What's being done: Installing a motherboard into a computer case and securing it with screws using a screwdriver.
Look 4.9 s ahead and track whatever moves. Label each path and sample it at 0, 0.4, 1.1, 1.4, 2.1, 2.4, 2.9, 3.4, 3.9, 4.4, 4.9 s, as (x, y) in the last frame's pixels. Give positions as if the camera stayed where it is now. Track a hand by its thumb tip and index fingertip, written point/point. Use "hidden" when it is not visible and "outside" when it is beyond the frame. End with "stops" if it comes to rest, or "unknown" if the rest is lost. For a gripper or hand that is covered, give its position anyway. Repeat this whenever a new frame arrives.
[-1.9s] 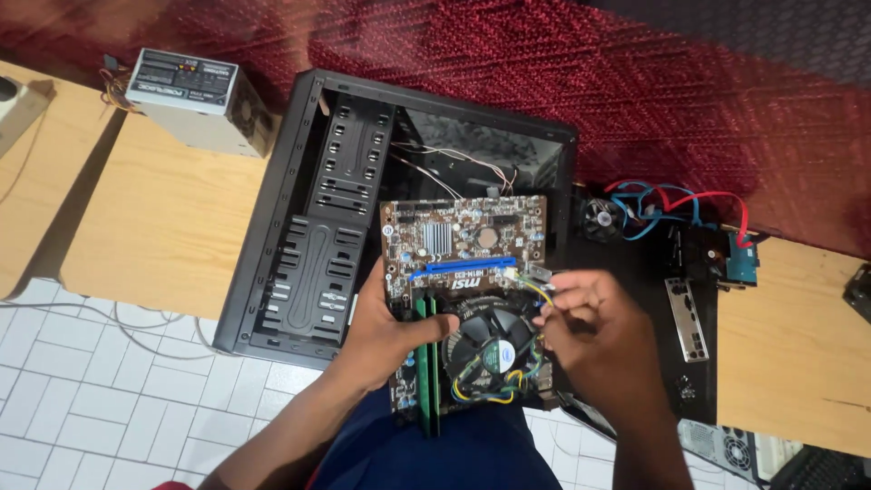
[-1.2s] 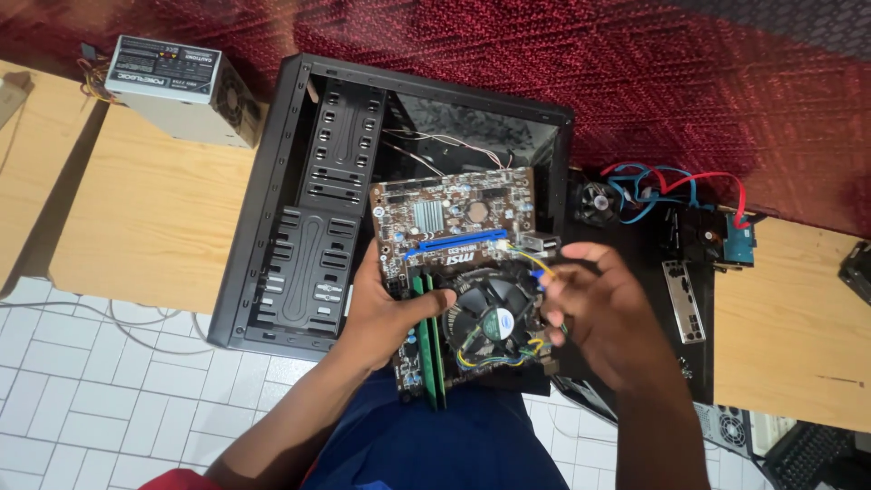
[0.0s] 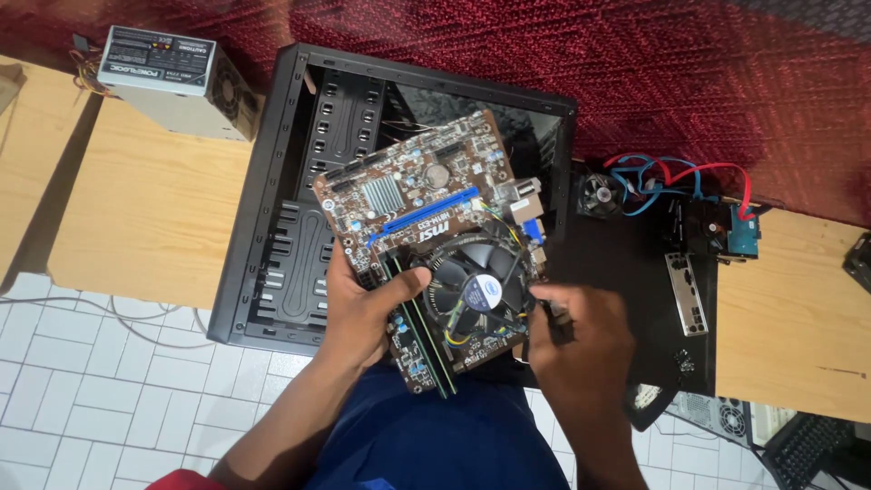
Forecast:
MSI motherboard with CPU fan: (442, 252) (454, 274) (472, 292) (463, 289) (451, 273) (461, 286) (474, 297) (486, 306) (472, 310) (474, 318) (478, 318)
left hand: (424, 275)/(381, 222) (409, 274)/(399, 243) (438, 304)/(423, 243) (430, 283)/(412, 238) (418, 272)/(398, 232) (434, 301)/(413, 239) (452, 315)/(431, 231) (465, 328)/(448, 241) (441, 300)/(431, 256) (447, 299)/(439, 273) (440, 299)/(442, 270)
right hand: (540, 312)/(538, 290) (586, 324)/(590, 301) (543, 318)/(585, 257) (536, 353)/(542, 359) (490, 368)/(485, 361) (593, 306)/(613, 276) (535, 281)/(564, 229) (538, 280)/(563, 244) (554, 317)/(548, 287) (560, 317)/(548, 301) (556, 317)/(542, 288)

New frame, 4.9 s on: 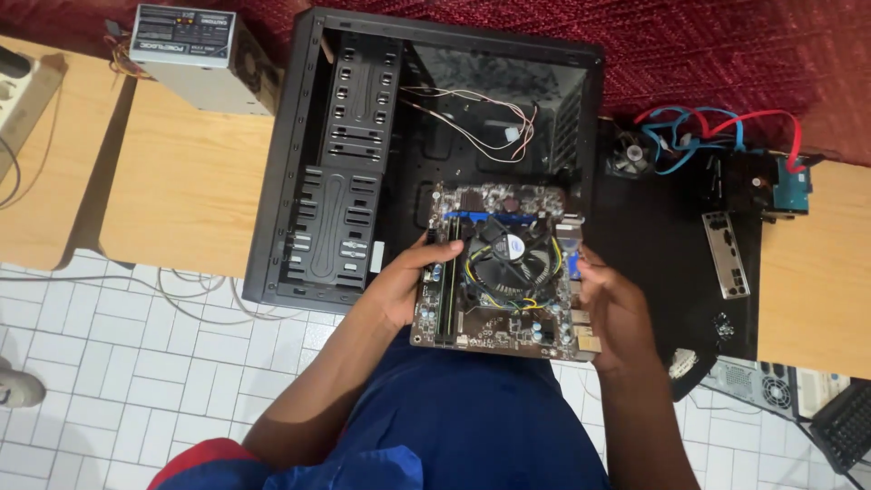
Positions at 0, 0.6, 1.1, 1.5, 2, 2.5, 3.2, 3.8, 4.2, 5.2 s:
MSI motherboard with CPU fan: (501, 272) (461, 235) (321, 200) (408, 208) (452, 221) (705, 243) (630, 266) (626, 255) stops
silver metal I/O shield plate: (725, 255) (725, 255) (725, 255) (725, 255) (725, 255) (725, 255) (725, 255) (725, 255) (718, 239) (573, 236)
left hand: (461, 250)/(463, 224) (395, 269)/(409, 234) (273, 231)/(276, 191) (354, 234)/(349, 181) (417, 243)/(410, 195) (482, 257)/(489, 177) (352, 202)/(298, 162) (347, 199)/(276, 148) (348, 200)/(275, 152) (527, 267)/(535, 252)
right hand: (581, 266)/(566, 239) (618, 267)/(600, 207) (628, 271)/(637, 260) (485, 258)/(487, 232) (515, 276)/(523, 249) (674, 296)/(674, 270) (663, 297)/(663, 295) (658, 291)/(660, 284) (702, 274)/(715, 265) (589, 288)/(529, 279)

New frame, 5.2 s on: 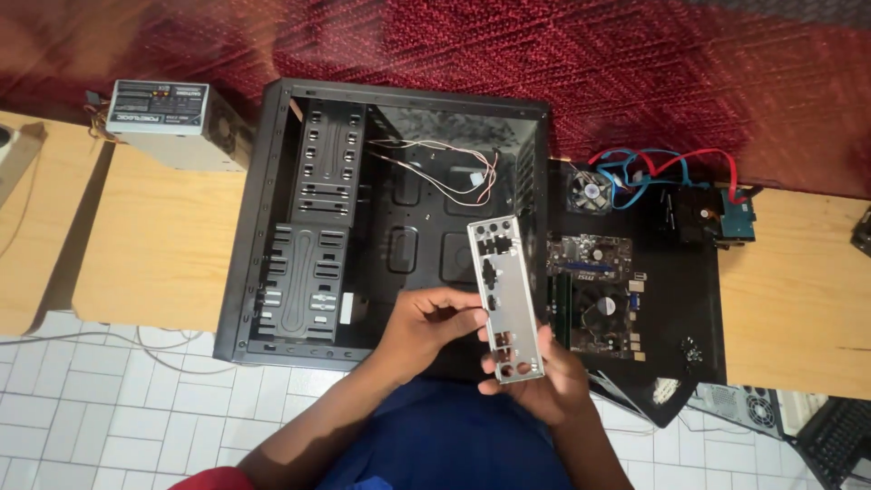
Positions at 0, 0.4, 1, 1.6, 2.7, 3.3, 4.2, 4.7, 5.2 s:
silver metal I/O shield plate: (505, 299) (484, 296) (467, 249) (508, 268) (502, 262) (508, 256) (493, 239) (496, 240) (501, 241)
left hand: (483, 317)/(490, 302) (485, 341)/(489, 290) (476, 256)/(476, 246) (520, 278)/(514, 257) (523, 274)/(520, 223) (528, 278)/(524, 227) (519, 267)/(519, 220) (515, 274)/(519, 224) (514, 298)/(516, 231)
right hand: (548, 331)/(493, 324) (493, 366)/(501, 299) (566, 318)/(568, 298) (543, 320)/(551, 311) (540, 316)/(540, 312) (551, 259)/(546, 251) (509, 280)/(506, 270) (523, 293)/(521, 284) (491, 303)/(518, 283)

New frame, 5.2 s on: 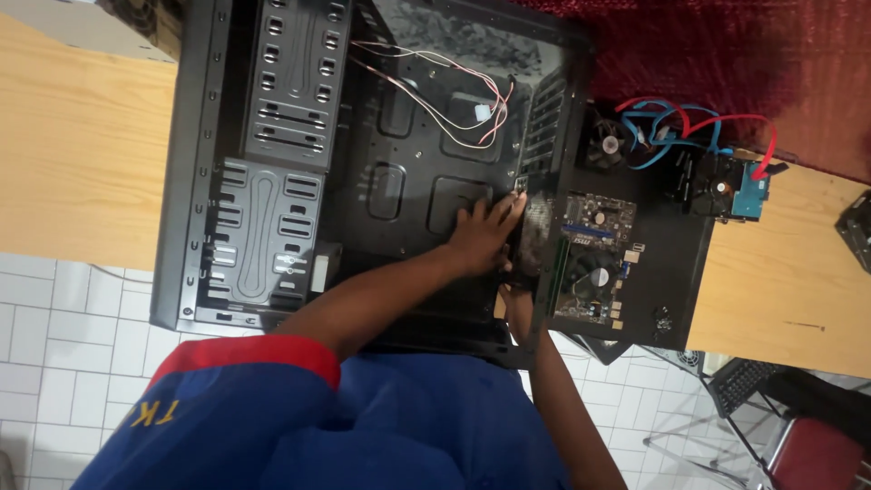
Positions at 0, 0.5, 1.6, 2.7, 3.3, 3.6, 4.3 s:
left hand: (508, 268)/(522, 195) (497, 273)/(523, 202) (506, 271)/(521, 200) (506, 210)/(499, 155) (500, 254)/(490, 230) (499, 259)/(489, 241) (506, 274)/(502, 255)
right hand: (483, 274)/(514, 251) (516, 282)/(517, 263) (482, 304)/(500, 283) (499, 303)/(510, 281) (507, 283)/(519, 265) (508, 296)/(523, 270) (497, 290)/(499, 275)

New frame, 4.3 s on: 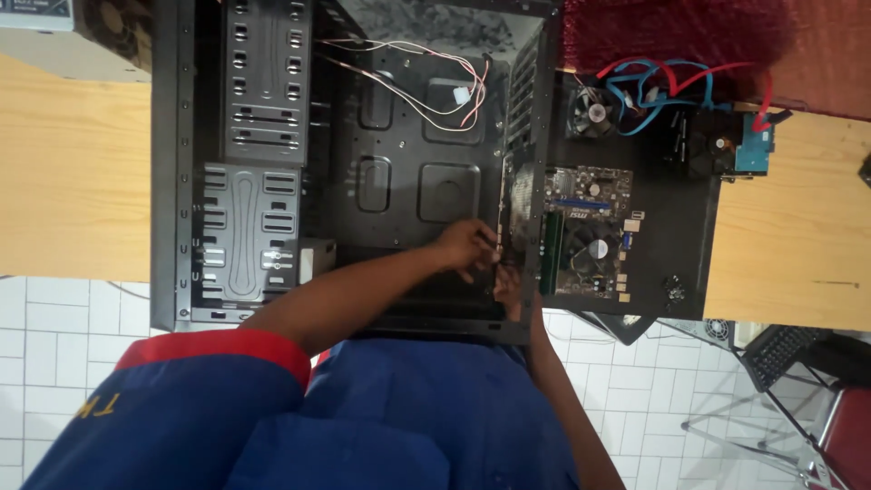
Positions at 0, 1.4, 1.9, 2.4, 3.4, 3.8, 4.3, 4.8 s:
left hand: (498, 257)/(494, 238) (510, 246)/(504, 257) (501, 242)/(503, 233) (496, 251)/(489, 234) (504, 256)/(502, 240) (504, 255)/(501, 183) (501, 234)/(508, 182) (506, 196)/(510, 155)
right hand: (503, 278)/(504, 262) (498, 287)/(505, 266) (489, 285)/(502, 270) (500, 286)/(511, 266) (497, 287)/(506, 272) (502, 292)/(518, 269) (520, 279)/(519, 268) (531, 189)/(532, 148)

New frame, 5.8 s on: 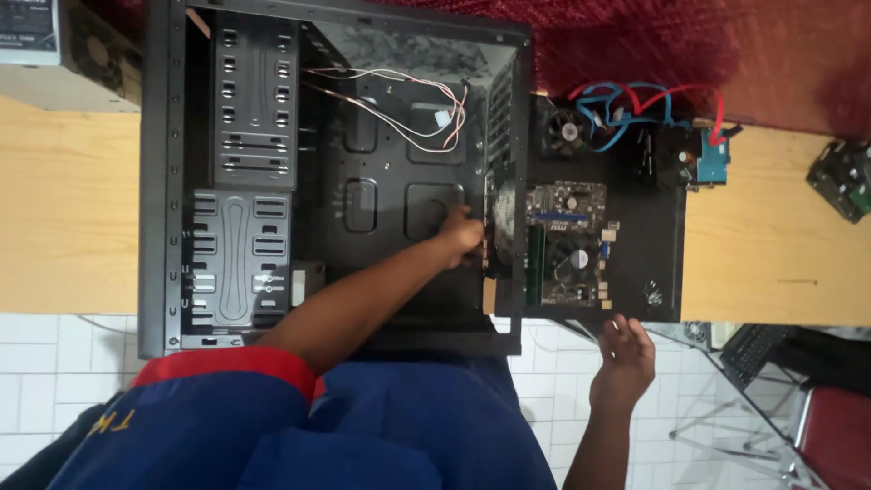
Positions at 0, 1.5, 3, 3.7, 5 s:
MSI motherboard with CPU fan: (566, 244) (568, 245) (439, 207) (414, 204) (439, 201)
left hand: (478, 229)/(467, 207) (393, 272)/(387, 253) (350, 163)/(381, 156) (362, 174)/(367, 171) (393, 174)/(396, 172)
right hand: (619, 329)/(632, 320) (590, 304)/(589, 295) (505, 300)/(504, 255) (592, 239)/(583, 224) (561, 269)/(559, 262)

